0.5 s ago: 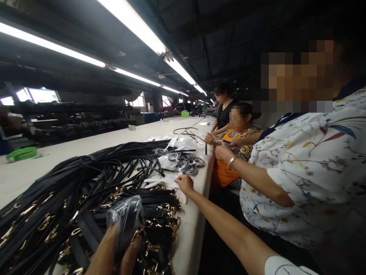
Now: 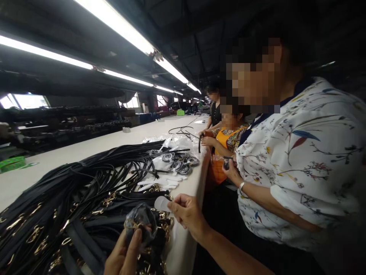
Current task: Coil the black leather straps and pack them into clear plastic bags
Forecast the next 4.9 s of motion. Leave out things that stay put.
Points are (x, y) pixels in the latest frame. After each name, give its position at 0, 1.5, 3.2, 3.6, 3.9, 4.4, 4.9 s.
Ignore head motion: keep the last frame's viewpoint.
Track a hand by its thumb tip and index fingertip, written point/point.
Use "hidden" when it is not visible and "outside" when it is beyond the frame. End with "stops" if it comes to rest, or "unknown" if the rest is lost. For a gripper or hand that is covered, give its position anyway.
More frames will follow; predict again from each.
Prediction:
coiled black strap in clear plastic sleeve: (141, 224) outside outside outside outside outside outside
white paper tie strip: (162, 203) hidden hidden hidden hidden outside hidden
left hand: (145, 229)/(147, 220) outside unknown
right hand: (169, 198)/(173, 206) outside outside outside outside outside outside

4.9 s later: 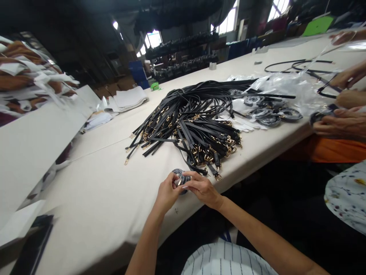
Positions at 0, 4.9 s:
right hand: (186, 186)/(182, 186) (173, 185)/(172, 182)

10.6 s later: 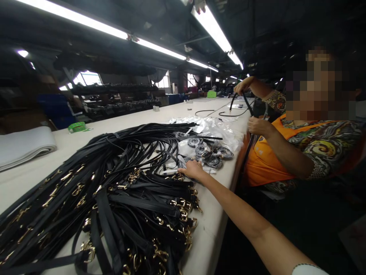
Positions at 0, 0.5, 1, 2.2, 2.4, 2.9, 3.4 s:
coiled black strap in clear plastic sleeve: (201, 150) (199, 149) (212, 189) outside outside hidden hidden
white paper tie strip: (182, 166) (195, 156) (208, 258) outside outside outside outside
right hand: (178, 169)/(186, 170) (195, 151)/(194, 160) (264, 192)/(252, 203) outside outside outside outside

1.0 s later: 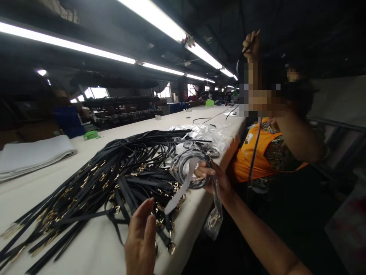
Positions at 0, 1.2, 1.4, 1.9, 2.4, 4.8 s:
coiled black strap in clear plastic sleeve: (193, 169) outside outside outside outside hidden
white paper tie strip: (182, 189) outside outside (208, 254) outside hidden
left hand: (148, 214)/(148, 205) outside outside outside outside unknown
right hand: (209, 160)/(205, 166) outside outside/(201, 274) (206, 270)/(195, 251) outside/(200, 270) outside

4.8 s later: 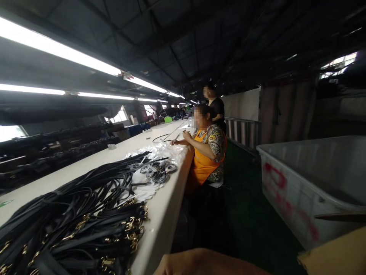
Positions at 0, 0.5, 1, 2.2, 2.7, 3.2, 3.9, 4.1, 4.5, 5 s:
white paper tie strip: hidden hidden outside hidden hidden outside outside (132, 270) outside (167, 237)

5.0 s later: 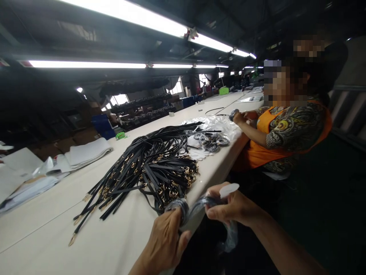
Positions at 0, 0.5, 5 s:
white paper tie strip: (229, 189) (191, 194) hidden
left hand: (186, 229)/(188, 215) (168, 209)/(182, 200) unknown
right hand: (206, 215)/(208, 213) (190, 206)/(186, 223) unknown

